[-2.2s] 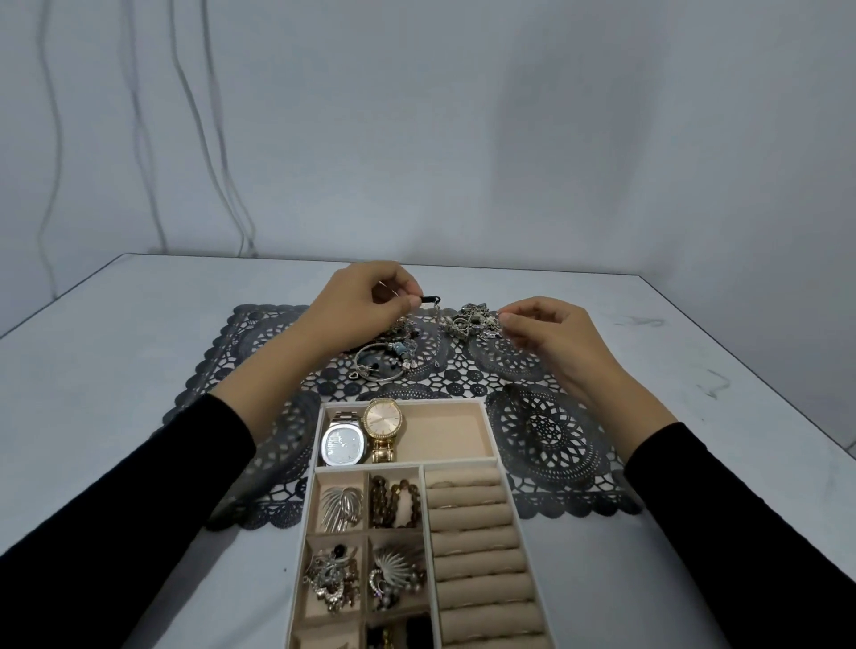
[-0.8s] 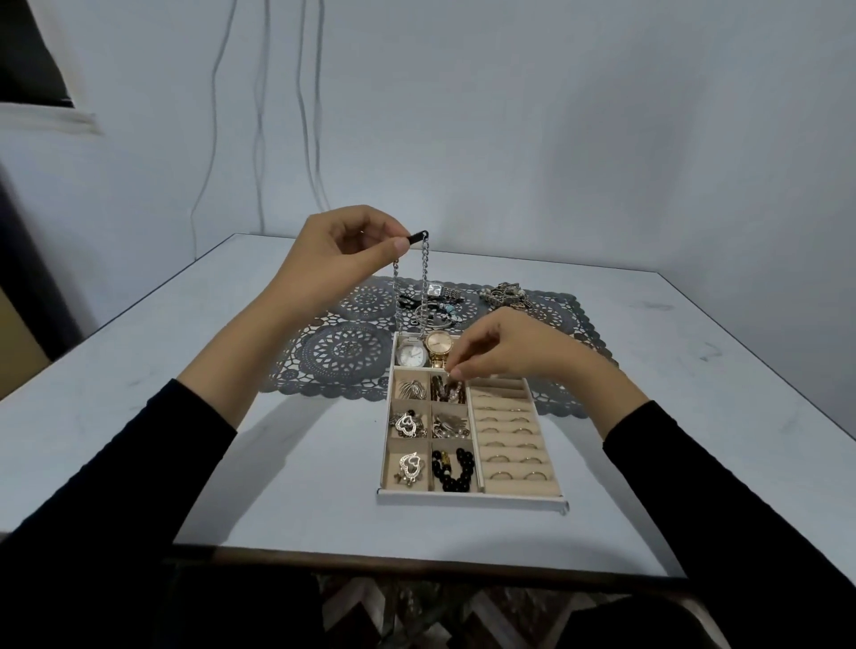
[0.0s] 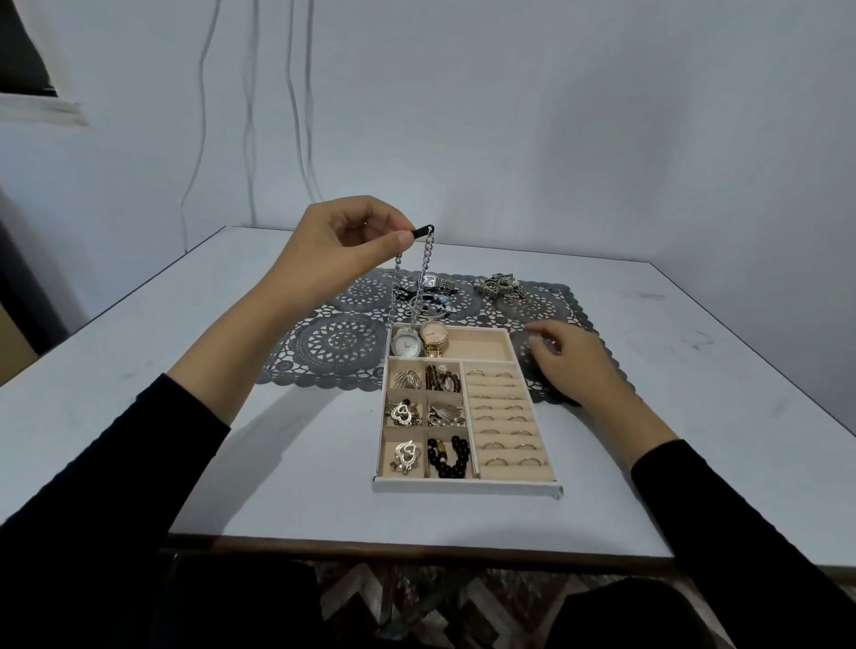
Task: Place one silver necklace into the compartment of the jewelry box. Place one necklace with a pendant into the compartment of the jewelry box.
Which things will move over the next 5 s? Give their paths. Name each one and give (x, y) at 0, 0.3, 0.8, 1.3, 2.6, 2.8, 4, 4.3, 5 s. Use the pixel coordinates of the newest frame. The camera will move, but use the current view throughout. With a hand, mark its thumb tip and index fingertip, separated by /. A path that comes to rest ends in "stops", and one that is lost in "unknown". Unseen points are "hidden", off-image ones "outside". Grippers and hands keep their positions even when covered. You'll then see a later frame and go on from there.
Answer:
silver chain with black bar: (415, 265) (435, 275) (421, 309) (406, 343) (404, 376) stops
left hand: (412, 237)/(412, 230) (428, 248)/(428, 241) (413, 283)/(414, 278) (399, 314)/(402, 310) (397, 358)/(414, 350) (394, 318)/(411, 309) (426, 281)/(429, 274) (426, 281)/(431, 273) (486, 280)/(490, 282)
right hand: (534, 336)/(526, 324) (532, 352)/(530, 346) (531, 352)/(530, 344) (531, 353)/(529, 342) (532, 351)/(530, 340) (535, 336)/(533, 331) (495, 278)/(488, 273) (506, 280)/(500, 277) (513, 277)/(509, 275)

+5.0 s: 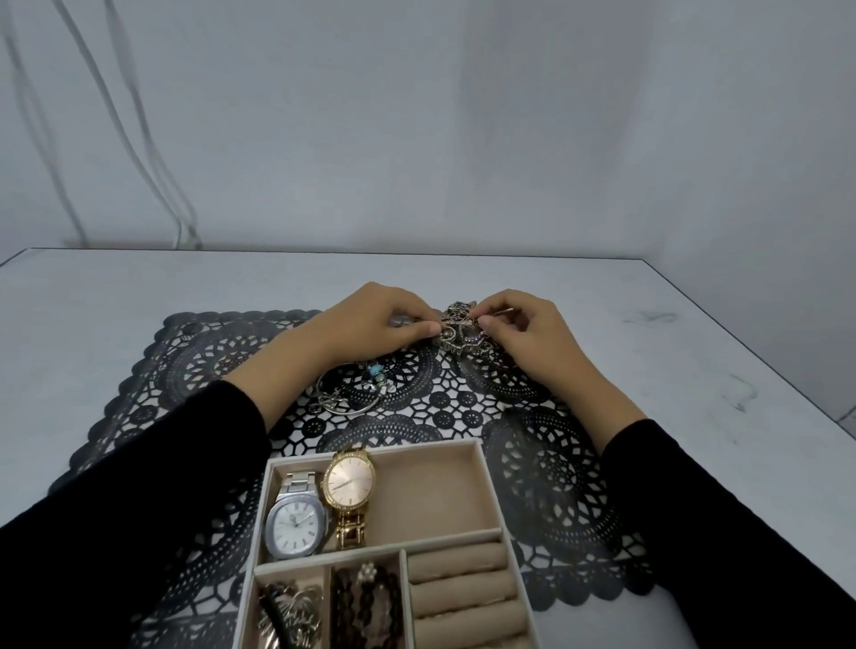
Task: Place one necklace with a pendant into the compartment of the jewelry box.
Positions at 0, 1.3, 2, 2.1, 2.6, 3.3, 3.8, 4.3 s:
round silver pendant: hidden (455, 333) (431, 324) (421, 325) (370, 369) (270, 574) (255, 600) (265, 609)
small silver floral jewelry piece: hidden (486, 312) (482, 303) (479, 302) (462, 359) outside outside outside
left hand: (439, 328)/(446, 326) (449, 335)/(454, 330) (428, 322)/(424, 314) (419, 325)/(415, 317) (355, 387)/(352, 368) (236, 631)/(246, 587) outside/(223, 629) outside/(240, 629)
right hand: (480, 318)/(473, 316) (489, 312)/(485, 308) (488, 306)/(487, 293) (488, 307)/(486, 291) (475, 363)/(469, 343) outside outside outside

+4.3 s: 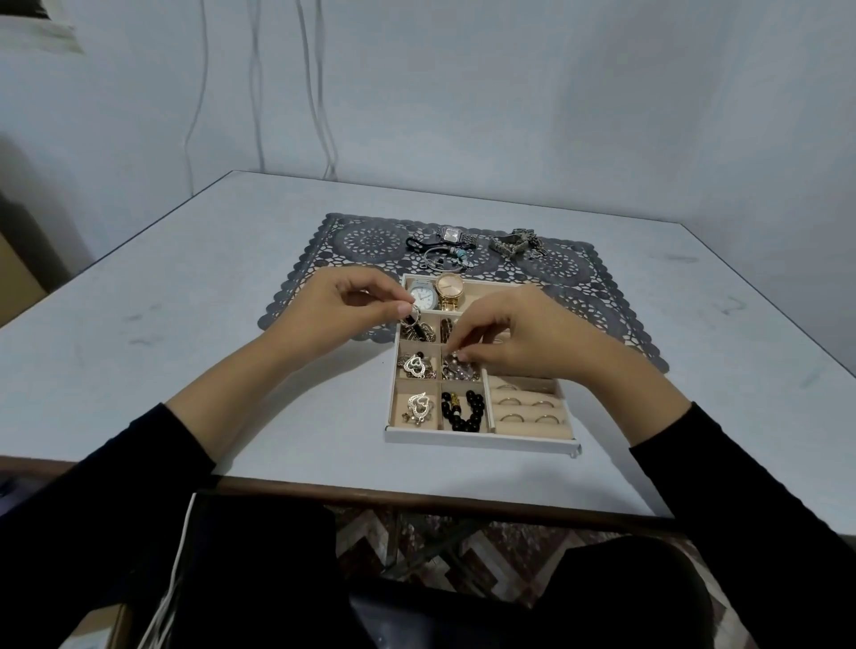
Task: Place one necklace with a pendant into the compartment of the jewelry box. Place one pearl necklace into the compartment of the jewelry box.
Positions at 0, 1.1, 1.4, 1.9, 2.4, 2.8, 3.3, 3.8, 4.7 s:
round silver pendant: (412, 316) (416, 365) stops
pearl necklace: hidden hidden hidden hidden hidden hidden hidden (513, 244) (511, 226)
left hand: (410, 306)/(411, 301) (428, 361)/(437, 351) (425, 344)/(437, 337) (438, 239)/(449, 233) (476, 234)/(485, 229) (499, 239)/(511, 241) (508, 238)/(508, 241) (505, 245)/(514, 243) (514, 214)/(514, 217)
right hand: (458, 355)/(444, 347) (543, 311)/(541, 307) (543, 311)/(542, 306) (556, 268)/(560, 256) (538, 248)/(537, 238) (545, 248)/(536, 241) (541, 250)/(535, 247) (539, 248)/(534, 243) (545, 244)/(549, 242)

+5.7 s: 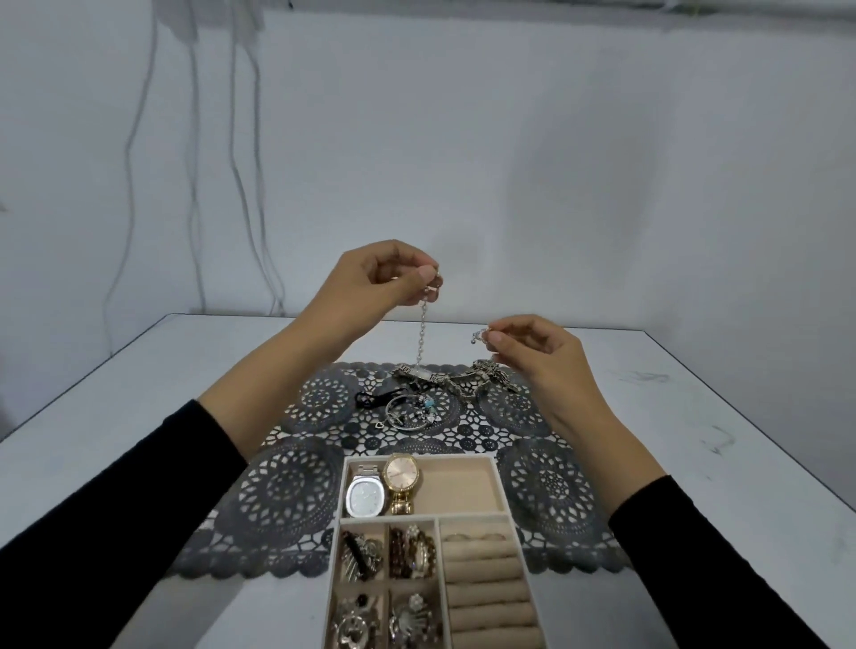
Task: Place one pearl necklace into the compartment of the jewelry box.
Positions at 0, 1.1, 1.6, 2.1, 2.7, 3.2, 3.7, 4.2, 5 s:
pearl necklace: (425, 308) (358, 463) (347, 457) (341, 466) (373, 505) (399, 532) (411, 586) (413, 607) (416, 612)
small silver earring: (479, 337) outside outside stops
left hand: (430, 274)/(433, 271) (353, 430)/(363, 417) (345, 427)/(357, 415) (337, 417)/(347, 408) (363, 453)/(374, 443) (396, 484)/(407, 471) (430, 527)/(439, 511) (415, 567)/(425, 559) (414, 599)/(433, 580)
right hand: (490, 340)/(491, 328) outside outside (387, 620)/(367, 607) (522, 514)/(525, 484) (524, 513)/(524, 494) (525, 514)/(526, 494) (525, 515)/(524, 493) (522, 513)/(522, 484)

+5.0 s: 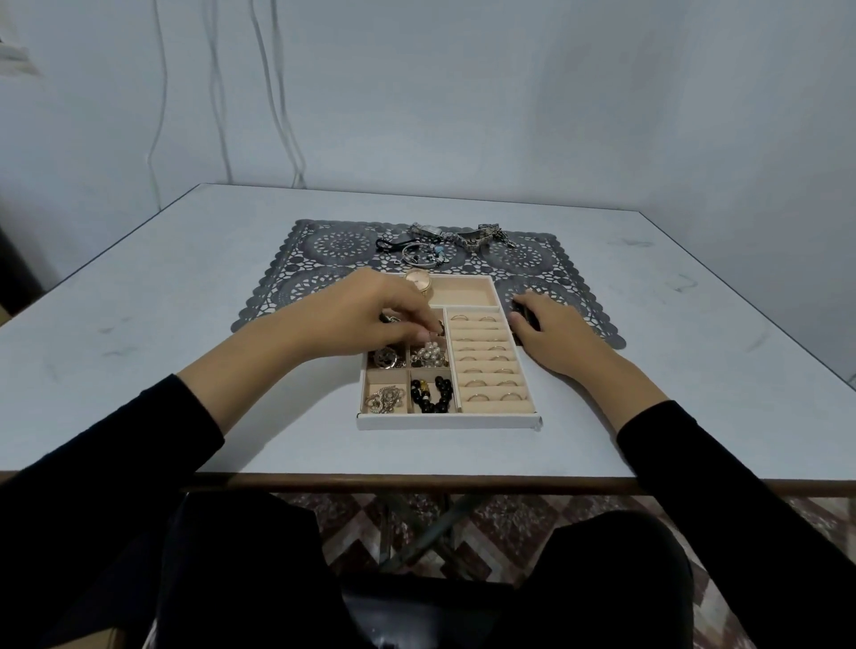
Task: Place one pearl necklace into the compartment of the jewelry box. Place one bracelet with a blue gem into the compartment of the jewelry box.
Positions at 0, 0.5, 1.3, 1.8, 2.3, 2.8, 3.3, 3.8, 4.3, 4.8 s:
left hand: (428, 335)/(442, 327) (385, 247)/(394, 238) (408, 243)/(417, 234) (413, 254)/(416, 255) (417, 245)/(418, 246) (416, 248)/(419, 250) (401, 241)/(407, 238) (383, 237)/(388, 231) (381, 236)/(386, 229) (408, 248)/(418, 236)
right hand: (511, 311)/(513, 299) (521, 258)/(517, 254) (477, 236)/(471, 224) (442, 250)/(435, 244) (462, 247)/(451, 241) (489, 247)/(476, 240) (465, 238)/(456, 231) (416, 255)/(412, 251) (426, 252)/(425, 254) (428, 255)/(425, 256)

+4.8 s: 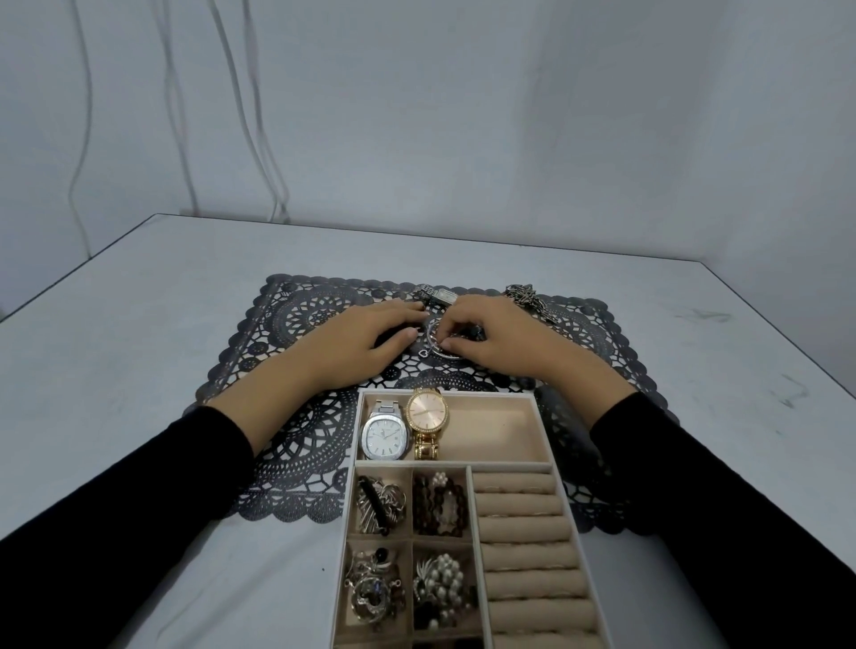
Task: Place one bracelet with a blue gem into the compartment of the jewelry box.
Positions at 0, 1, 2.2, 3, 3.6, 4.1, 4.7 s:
silver bracelet with blue gem: (445, 340) (452, 344) (464, 341) (462, 342) (458, 330) (460, 333) (461, 341)
left hand: (414, 332)/(428, 309) (418, 338)/(443, 313) (424, 348)/(452, 329) (421, 346)/(445, 336) (415, 330)/(437, 308) (400, 315)/(412, 300) (411, 318)/(424, 302)
right hand: (442, 342)/(438, 344) (448, 347)/(441, 347) (470, 350)/(464, 349) (472, 349)/(467, 351) (466, 329)/(459, 332) (483, 311)/(476, 304) (491, 315)/(485, 308)

